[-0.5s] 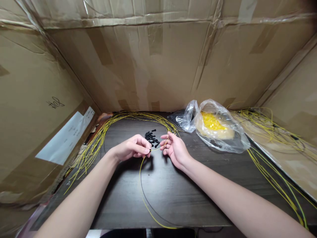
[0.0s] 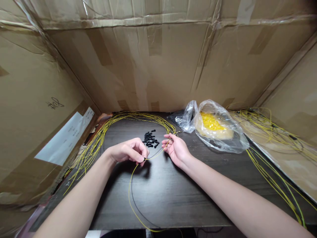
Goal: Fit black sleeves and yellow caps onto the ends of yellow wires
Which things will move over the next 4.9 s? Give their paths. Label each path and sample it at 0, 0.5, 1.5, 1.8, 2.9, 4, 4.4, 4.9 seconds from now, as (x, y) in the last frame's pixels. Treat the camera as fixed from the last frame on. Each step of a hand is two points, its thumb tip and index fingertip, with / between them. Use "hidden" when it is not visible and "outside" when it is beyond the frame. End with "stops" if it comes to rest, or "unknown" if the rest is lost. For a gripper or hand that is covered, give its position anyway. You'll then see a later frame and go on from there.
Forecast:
thin yellow wire: (130, 197) (147, 189) (163, 182) (161, 184) (162, 183) (161, 188) stops
small black sleeve: (145, 159) (150, 146) (150, 133) (145, 130) (154, 136) (151, 133) stops
left hand: (143, 162)/(143, 164) (148, 150)/(148, 153) (151, 135)/(152, 137) (146, 131)/(148, 132) (155, 137)/(156, 140) (152, 135)/(154, 137) stops
right hand: (169, 135)/(166, 136) (173, 126)/(160, 133) (153, 152)/(155, 155) (150, 169)/(152, 170) (155, 145)/(157, 148) (153, 145)/(155, 148) stops

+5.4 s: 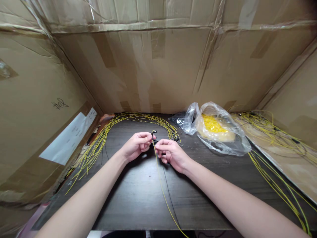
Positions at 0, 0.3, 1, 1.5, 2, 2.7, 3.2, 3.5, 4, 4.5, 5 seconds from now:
small black sleeve: (152, 135) (152, 135) (152, 135) (153, 135) (152, 135) (152, 134) (152, 134) (152, 134) (152, 134) (152, 134) (157, 140)
right hand: (156, 147)/(158, 148) (155, 146)/(157, 147) (155, 147)/(156, 144) (154, 148)/(157, 151) (154, 149)/(158, 151) (154, 148)/(156, 150) (153, 146)/(157, 150) (154, 146)/(158, 151) (153, 148)/(158, 152) (154, 148)/(159, 151) (161, 139)/(160, 139)

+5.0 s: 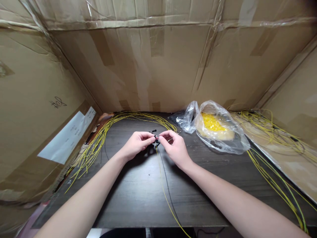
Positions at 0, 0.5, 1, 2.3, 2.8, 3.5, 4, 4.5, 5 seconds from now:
right hand: (160, 138)/(159, 138) (159, 139)/(159, 140) (160, 139)/(159, 141) (162, 140)/(159, 139) (183, 124)/(181, 124) (212, 131)/(207, 129) (211, 131)/(209, 130) (211, 131)/(208, 129) (209, 122)/(208, 122)

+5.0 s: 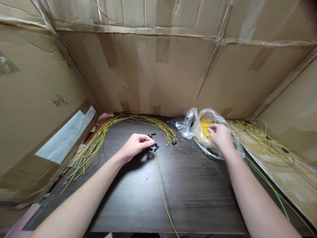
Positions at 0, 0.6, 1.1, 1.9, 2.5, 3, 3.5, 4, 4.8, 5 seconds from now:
small black sleeve: (154, 141) (152, 139) (152, 139) (156, 142) (162, 147) (162, 146) (162, 147) (163, 149) stops
small yellow cap: hidden hidden (209, 126) (169, 138) (166, 149) stops
left hand: (156, 143)/(154, 146) (154, 140)/(153, 143) (154, 140)/(153, 142) (159, 143)/(157, 146) (165, 150)/(163, 153) (165, 149)/(163, 153) (166, 150)/(163, 154) (166, 150)/(163, 155) (166, 152)/(163, 156) (167, 153)/(163, 157)
right hand: (208, 129)/(207, 129) (207, 129)/(206, 130) (208, 126)/(207, 127) (171, 140)/(169, 139) (168, 149)/(166, 145) (168, 151)/(166, 147) (169, 150)/(167, 147) (167, 151)/(167, 149) stops

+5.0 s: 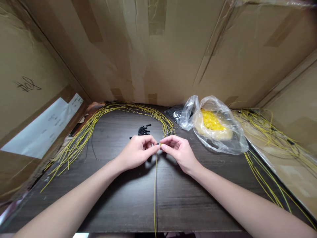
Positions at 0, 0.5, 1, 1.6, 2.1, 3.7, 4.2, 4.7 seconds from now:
thin yellow wire: (155, 190) (154, 192) (154, 191) (155, 191) (156, 190) (165, 184) (280, 186) hidden
small black sleeve: (158, 144) (157, 147) (157, 148) (157, 149) (158, 146) (168, 133) (267, 103) hidden
small yellow cap: (160, 144) (159, 147) (159, 148) (159, 149) (160, 145) (175, 129) (273, 100) hidden
left hand: (161, 147)/(157, 151) (160, 149)/(155, 154) (158, 150)/(154, 155) (158, 151)/(153, 156) (158, 149)/(156, 151) (155, 135)/(156, 137) (158, 142)/(160, 147) (162, 148)/(164, 151)
right hand: (161, 147)/(161, 144) (159, 150)/(159, 147) (158, 151)/(158, 150) (158, 151)/(158, 152) (160, 146)/(159, 146) (170, 136)/(170, 135) (257, 112)/(264, 112) (225, 110)/(226, 112)

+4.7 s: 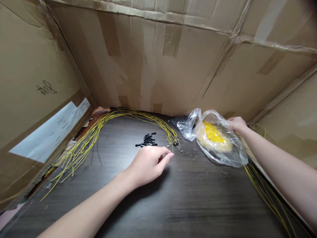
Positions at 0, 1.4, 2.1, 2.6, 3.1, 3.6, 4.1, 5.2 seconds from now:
left hand: (172, 156)/(172, 160) (160, 148)/(160, 150) (163, 152)/(168, 137) (154, 134)/(157, 133) (162, 130)/(165, 121) (164, 129)/(167, 121) (161, 119)/(161, 113) (162, 120)/(161, 115)
right hand: (225, 123)/(226, 125) (170, 144)/(173, 144) (170, 144)/(171, 146) (174, 140)/(174, 142) (176, 140)/(176, 141) (179, 139)/(177, 135) (176, 138)/(172, 136) (177, 140)/(179, 145)

